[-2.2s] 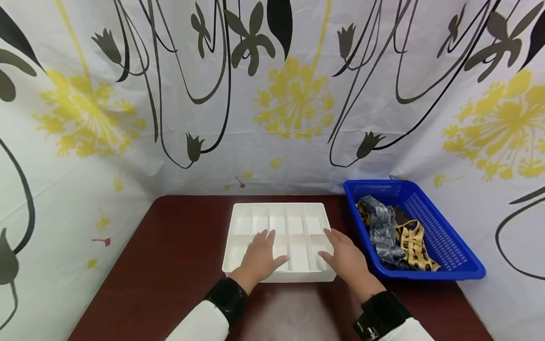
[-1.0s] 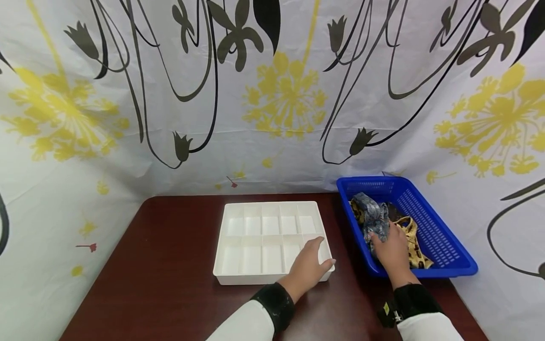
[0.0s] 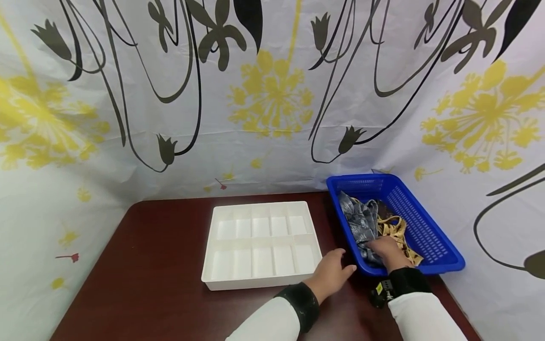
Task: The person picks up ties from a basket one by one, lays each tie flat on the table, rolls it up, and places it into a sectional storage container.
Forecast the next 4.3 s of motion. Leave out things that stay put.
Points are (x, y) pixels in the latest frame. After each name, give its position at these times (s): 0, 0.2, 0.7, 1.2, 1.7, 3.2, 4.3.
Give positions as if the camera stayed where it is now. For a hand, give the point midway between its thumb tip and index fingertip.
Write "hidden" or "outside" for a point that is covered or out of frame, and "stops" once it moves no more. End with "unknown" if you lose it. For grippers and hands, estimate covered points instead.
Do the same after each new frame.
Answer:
gray leaf-patterned necktie: (362, 224) (362, 223) (360, 222) (362, 222) (361, 221) (393, 203) (442, 175)
left hand: (354, 260) (359, 260) (363, 262) (364, 262) (363, 262) (361, 260) (365, 249)
right hand: (376, 246) (374, 243) (372, 243) (369, 238) (369, 234) (405, 176) (488, 154)

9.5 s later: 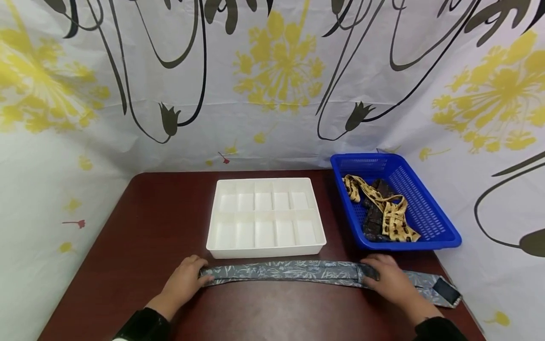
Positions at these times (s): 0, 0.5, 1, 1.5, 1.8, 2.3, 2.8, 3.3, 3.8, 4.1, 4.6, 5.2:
gray leaf-patterned necktie: (319, 272) (341, 273) (340, 272) (327, 273) (327, 273) (328, 273) stops
left hand: (209, 274) (185, 274) (186, 274) (189, 274) (190, 273) (195, 268) (206, 275) (213, 276) (210, 278) (210, 278) (212, 276) (229, 273)
right hand: (365, 273) (305, 274) (302, 272) (244, 275) (236, 275) (225, 275) (218, 273) (218, 269) (223, 274) (226, 273) stops

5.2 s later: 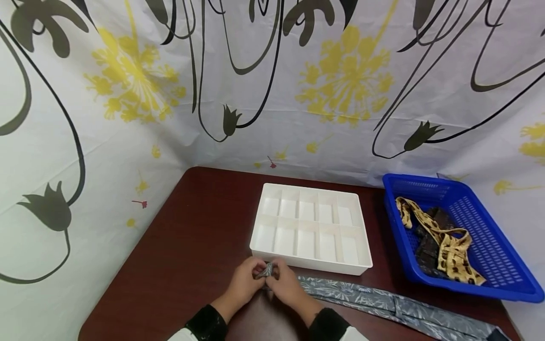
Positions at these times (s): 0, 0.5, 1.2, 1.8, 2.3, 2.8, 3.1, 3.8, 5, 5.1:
left hand: (269, 275) (272, 282) (270, 284) (273, 282) (280, 281) (281, 286) (278, 288) (284, 291) stops
right hand: (270, 274) (275, 276) (282, 281) (276, 280) (282, 283) stops

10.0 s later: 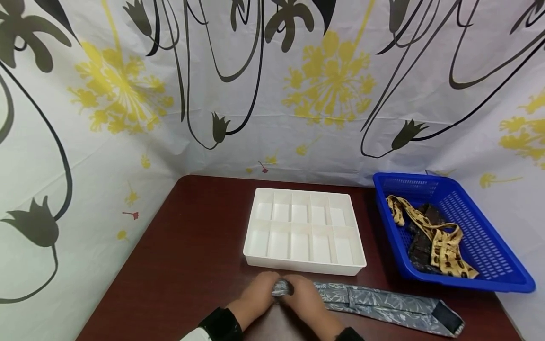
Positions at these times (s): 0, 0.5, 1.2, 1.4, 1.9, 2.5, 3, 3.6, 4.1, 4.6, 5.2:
gray leaf-patterned necktie: (360, 301) (358, 301) (357, 301) (356, 301) (355, 300) (354, 299) (354, 300) (351, 299) (350, 298) stops

